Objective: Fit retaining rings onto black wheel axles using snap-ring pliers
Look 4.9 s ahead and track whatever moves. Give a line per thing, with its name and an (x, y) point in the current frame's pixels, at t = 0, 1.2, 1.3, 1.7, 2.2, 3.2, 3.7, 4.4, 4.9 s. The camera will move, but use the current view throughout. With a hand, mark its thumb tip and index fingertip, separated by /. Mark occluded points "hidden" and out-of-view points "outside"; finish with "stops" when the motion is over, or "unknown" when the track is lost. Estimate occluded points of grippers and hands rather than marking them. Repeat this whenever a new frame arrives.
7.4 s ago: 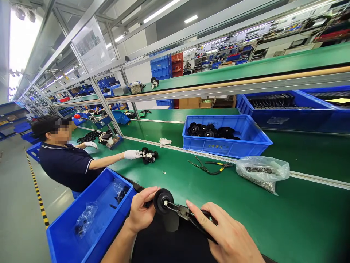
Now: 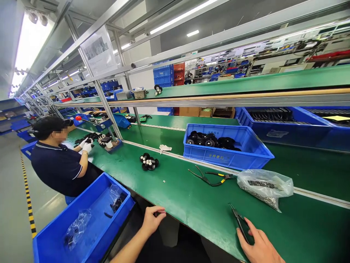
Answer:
black snap-ring pliers: (241, 223) (191, 255) (191, 255) (190, 255) (190, 251) hidden hidden (207, 246) (205, 252)
black wheel with white axle: hidden hidden hidden hidden hidden hidden (151, 161) (172, 215) (174, 229)
small metal retaining ring: hidden (168, 231) (167, 231) (166, 231) (168, 231) hidden hidden (183, 219) (176, 229)
left hand: (167, 213)/(166, 211) (167, 227)/(163, 209) (168, 227)/(163, 208) (170, 229)/(161, 206) (170, 226)/(161, 205) (159, 162)/(157, 157) (154, 155)/(151, 153) (173, 221)/(163, 195) (173, 230)/(169, 199)
right hand: (242, 226)/(245, 219) (200, 262)/(189, 237) (199, 261)/(188, 238) (198, 260)/(190, 240) (196, 257)/(191, 237) unknown

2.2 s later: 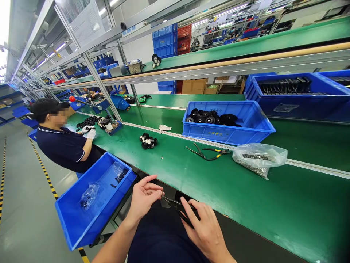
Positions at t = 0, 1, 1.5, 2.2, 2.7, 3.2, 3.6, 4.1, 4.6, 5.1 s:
black snap-ring pliers: (181, 208) hidden hidden (195, 204) (192, 208) (195, 212) (195, 213) (193, 210) stops
black wheel with white axle: hidden hidden (150, 140) (167, 183) (168, 193) (169, 197) (169, 199) (169, 193) (168, 190) (168, 190)
small metal retaining ring: (162, 194) hidden hidden (175, 185) (169, 193) (171, 198) (171, 200) (171, 194) stops
left hand: (164, 191)/(157, 176) (158, 141)/(156, 136) (153, 134)/(150, 133) (168, 187)/(159, 168) (166, 194)/(165, 170) (165, 197)/(170, 176) (163, 195)/(171, 184) (163, 189)/(163, 177) (165, 190)/(162, 179) (167, 189)/(162, 177)

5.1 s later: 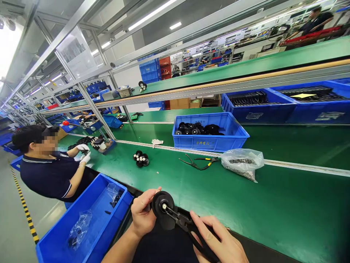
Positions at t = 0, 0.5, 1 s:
right hand: (199, 233)/(188, 212) (198, 232)/(189, 210) (207, 232)/(188, 210)

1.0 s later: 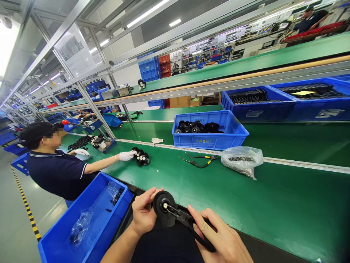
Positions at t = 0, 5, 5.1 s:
left hand: (162, 205)/(156, 189) (206, 162)/(202, 160) (200, 164)/(197, 162)

